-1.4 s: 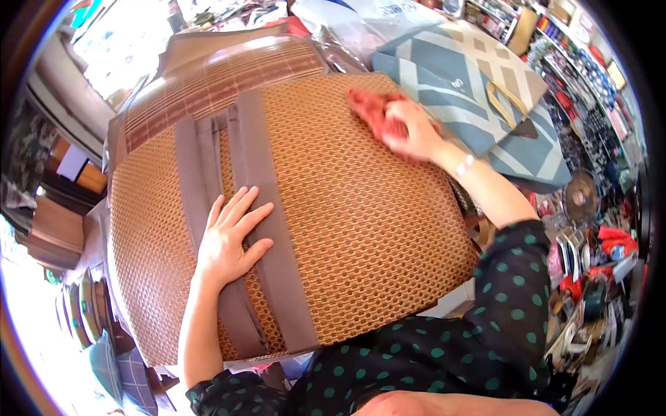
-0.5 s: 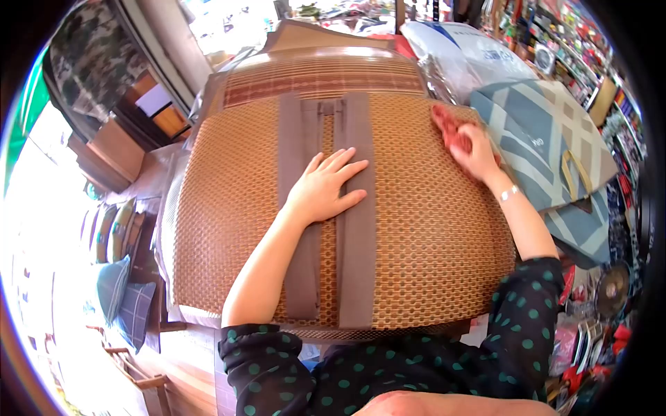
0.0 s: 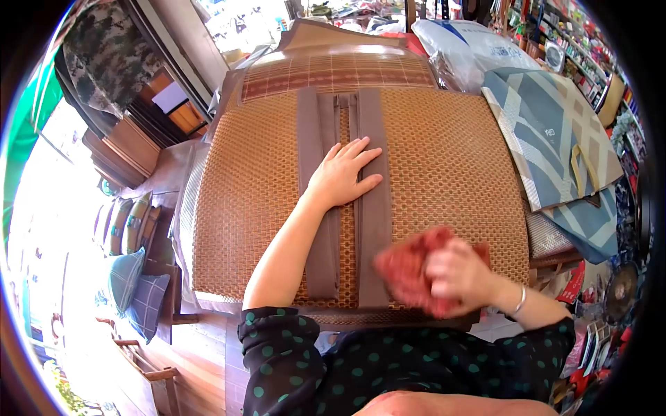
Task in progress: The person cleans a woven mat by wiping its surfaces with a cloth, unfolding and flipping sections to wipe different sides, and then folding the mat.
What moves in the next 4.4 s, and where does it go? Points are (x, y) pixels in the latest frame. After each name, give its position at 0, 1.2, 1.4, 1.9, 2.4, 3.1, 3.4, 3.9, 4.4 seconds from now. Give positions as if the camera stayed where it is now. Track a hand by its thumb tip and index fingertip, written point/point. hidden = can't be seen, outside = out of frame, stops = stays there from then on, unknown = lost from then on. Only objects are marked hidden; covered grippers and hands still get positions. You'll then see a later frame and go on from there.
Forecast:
red cleaning cloth: (421, 270) (414, 136) (421, 111) (445, 121) (445, 121) (445, 121) (445, 121) (393, 93) (430, 253)
brown woven mat with fabric trim: (359, 203) (359, 203) (359, 203) (359, 203) (380, 202) (374, 190) stops
blue and beige patterned bag: (549, 135) (549, 135) (549, 135) (566, 158) (578, 157) (576, 177) (565, 171) (546, 150) (546, 150)
left hand: (376, 178)/(377, 148) (368, 163)/(372, 138) (367, 163)/(372, 137) (462, 302)/(506, 267) (503, 277)/(533, 260) (532, 268)/(549, 246) (402, 219)/(414, 188) (369, 203)/(376, 176) (368, 203)/(374, 175)
right hand: (436, 308)/(442, 291) (413, 157)/(416, 144) (405, 127)/(411, 107) (538, 217)/(543, 181) (583, 204)/(582, 186) (534, 217)/(536, 206) (577, 208)/(579, 195) (382, 112)/(388, 90) (444, 289)/(455, 269)

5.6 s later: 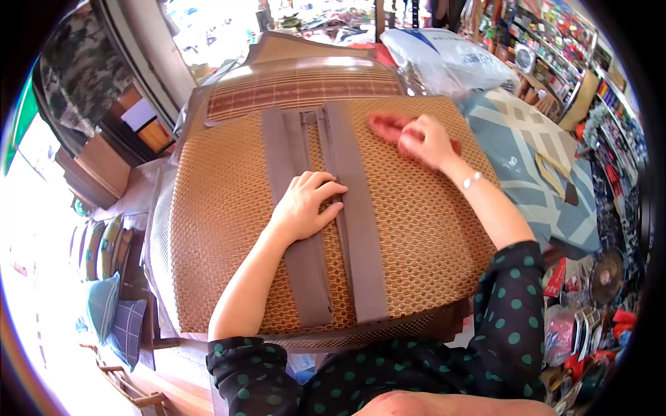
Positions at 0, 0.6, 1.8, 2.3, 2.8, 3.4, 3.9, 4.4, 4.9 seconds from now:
red cleaning cloth: (402, 134) (403, 269) (445, 123) (470, 214) (427, 119) (383, 247) (368, 147) (410, 136) (427, 220)
right hand: (402, 140)/(406, 136) (423, 291)/(417, 278) (444, 132)/(448, 125) (473, 245)/(478, 226) (419, 128)/(426, 117) (407, 275)/(399, 259) (376, 170)/(377, 154) (413, 150)/(416, 137) (437, 254)/(439, 232)

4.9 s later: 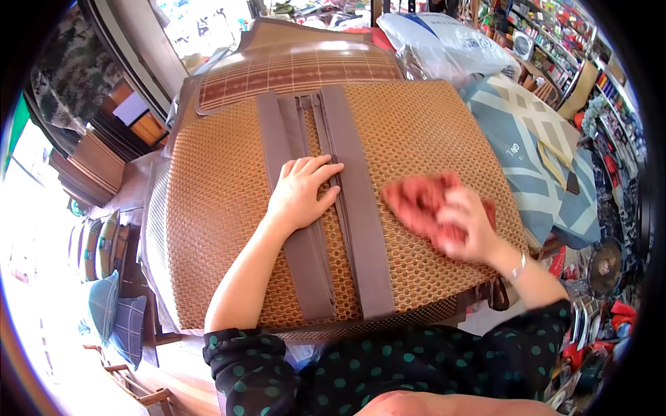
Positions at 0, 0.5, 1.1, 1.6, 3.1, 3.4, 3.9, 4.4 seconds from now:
red cleaning cloth: (429, 208) (437, 101) (415, 240) (411, 136) (259, 116) (239, 179) (231, 128) (198, 298)
brown woven mat with fabric trim: (341, 203) (341, 203) (341, 203) (341, 203) (307, 213) (311, 224) (303, 215) (287, 206)
left hand: (332, 190)/(336, 165) (331, 188)/(338, 164) (333, 189)/(337, 164) (337, 190)/(340, 165) (217, 220)/(207, 194) (188, 205)/(185, 186) (187, 173)/(185, 158) (169, 168)/(171, 153)
right hand: (439, 244)/(442, 221) (430, 110)/(436, 99) (434, 267)/(432, 247) (413, 153)/(416, 136) (259, 126)/(265, 112) (255, 201)/(253, 188) (234, 144)/(239, 129) (225, 329)/(212, 320)

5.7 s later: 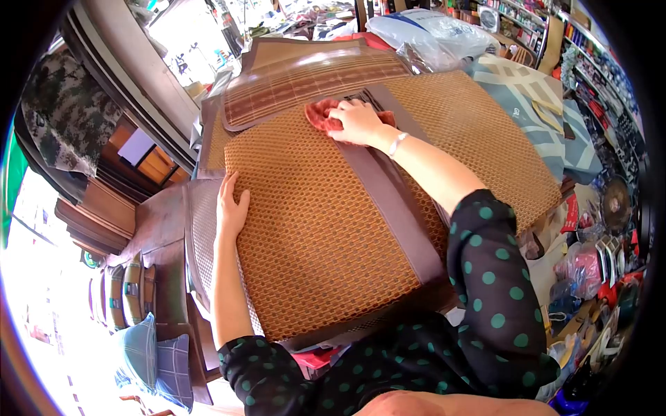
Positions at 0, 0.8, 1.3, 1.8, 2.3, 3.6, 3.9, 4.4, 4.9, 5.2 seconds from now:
red cleaning cloth: (331, 116) (354, 112) (423, 227) (377, 113) (368, 186) (280, 207) (239, 259) (242, 210) (227, 159) (245, 221)
brown woven mat with fabric trim: (380, 198) (403, 179) (405, 182) (424, 188) (360, 217) (330, 235) (316, 221) (293, 238) (287, 239) (308, 240)
left hand: (244, 190)/(232, 170) (309, 176)/(292, 159) (315, 179)/(298, 159) (383, 300)/(382, 263) (133, 353)/(133, 334) (216, 333)/(218, 316) (217, 332)/(211, 316) (225, 332)/(210, 318) (233, 331)/(227, 317) (229, 331)/(231, 317)
right hand: (330, 136)/(329, 118) (358, 128)/(356, 113) (451, 257)/(440, 241) (380, 125)/(377, 108) (395, 210)/(387, 200) (304, 227)/(302, 221) (267, 276)/(260, 272) (265, 233)/(258, 223) (227, 175)/(226, 164) (270, 245)/(255, 231)

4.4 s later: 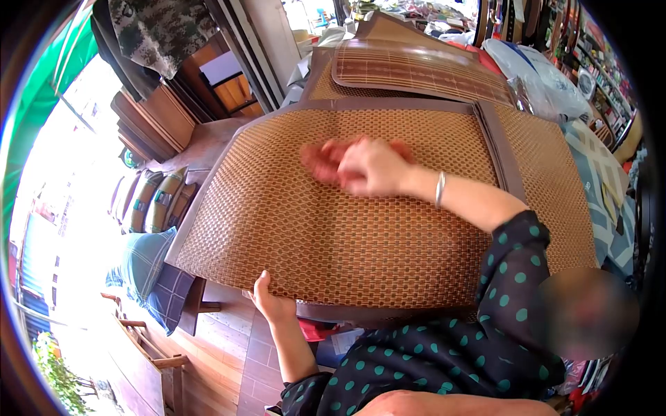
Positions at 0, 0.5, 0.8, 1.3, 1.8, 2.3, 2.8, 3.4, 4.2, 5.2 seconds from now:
red cleaning cloth: (335, 162) (327, 110) (335, 173) (447, 123) (495, 189) (505, 173) (536, 131) (560, 193) (533, 181) (562, 147)
brown woven mat with fabric trim: (390, 208) (383, 208) (396, 215) (436, 210) (463, 204) stops
left hand: (263, 275)/(251, 255) (268, 276)/(265, 260) (263, 275)/(271, 262) (257, 274)/(226, 277) (424, 214)/(418, 176) (445, 188)/(437, 157) stops
right hand: (350, 193)/(345, 181) (322, 125)/(323, 114) (350, 207)/(340, 188) (444, 144)/(442, 126) (504, 225)/(500, 203) (510, 203)/(510, 188) (533, 137)/(536, 129) (558, 210)/(562, 198) (534, 198)/(538, 189) (555, 149)/(561, 140)

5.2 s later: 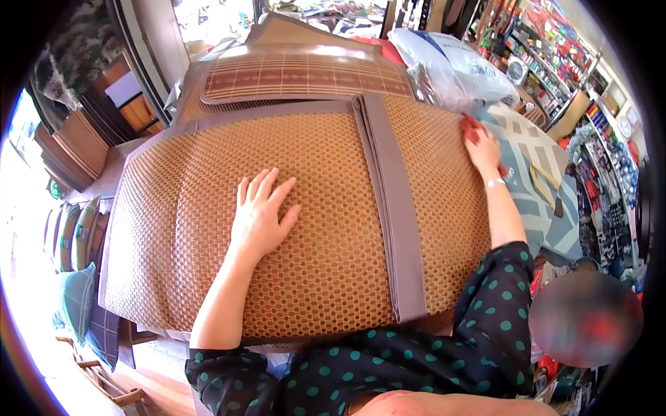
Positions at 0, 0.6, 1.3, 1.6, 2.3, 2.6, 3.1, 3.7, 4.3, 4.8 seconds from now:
red cleaning cloth: (475, 135) (365, 113) (348, 225) (399, 194) (394, 268) (505, 222) (409, 220) (363, 304) (330, 269) (316, 107)
left hand: (293, 206)/(288, 178) (295, 207)/(290, 177) (296, 207)/(291, 178) (295, 207)/(291, 179) (293, 204)/(290, 177) (293, 203)/(289, 177) (293, 204)/(289, 178) (293, 205)/(289, 179) (277, 192)/(268, 160) (272, 190)/(261, 159)
right hand: (465, 138)/(473, 128) (368, 125)/(367, 114) (364, 261)/(358, 246) (407, 222)/(412, 210) (406, 301)/(407, 283) (496, 243)/(502, 228) (410, 249)/(416, 232) (386, 326)/(380, 313) (362, 300)/(347, 287) (311, 120)/(311, 105)

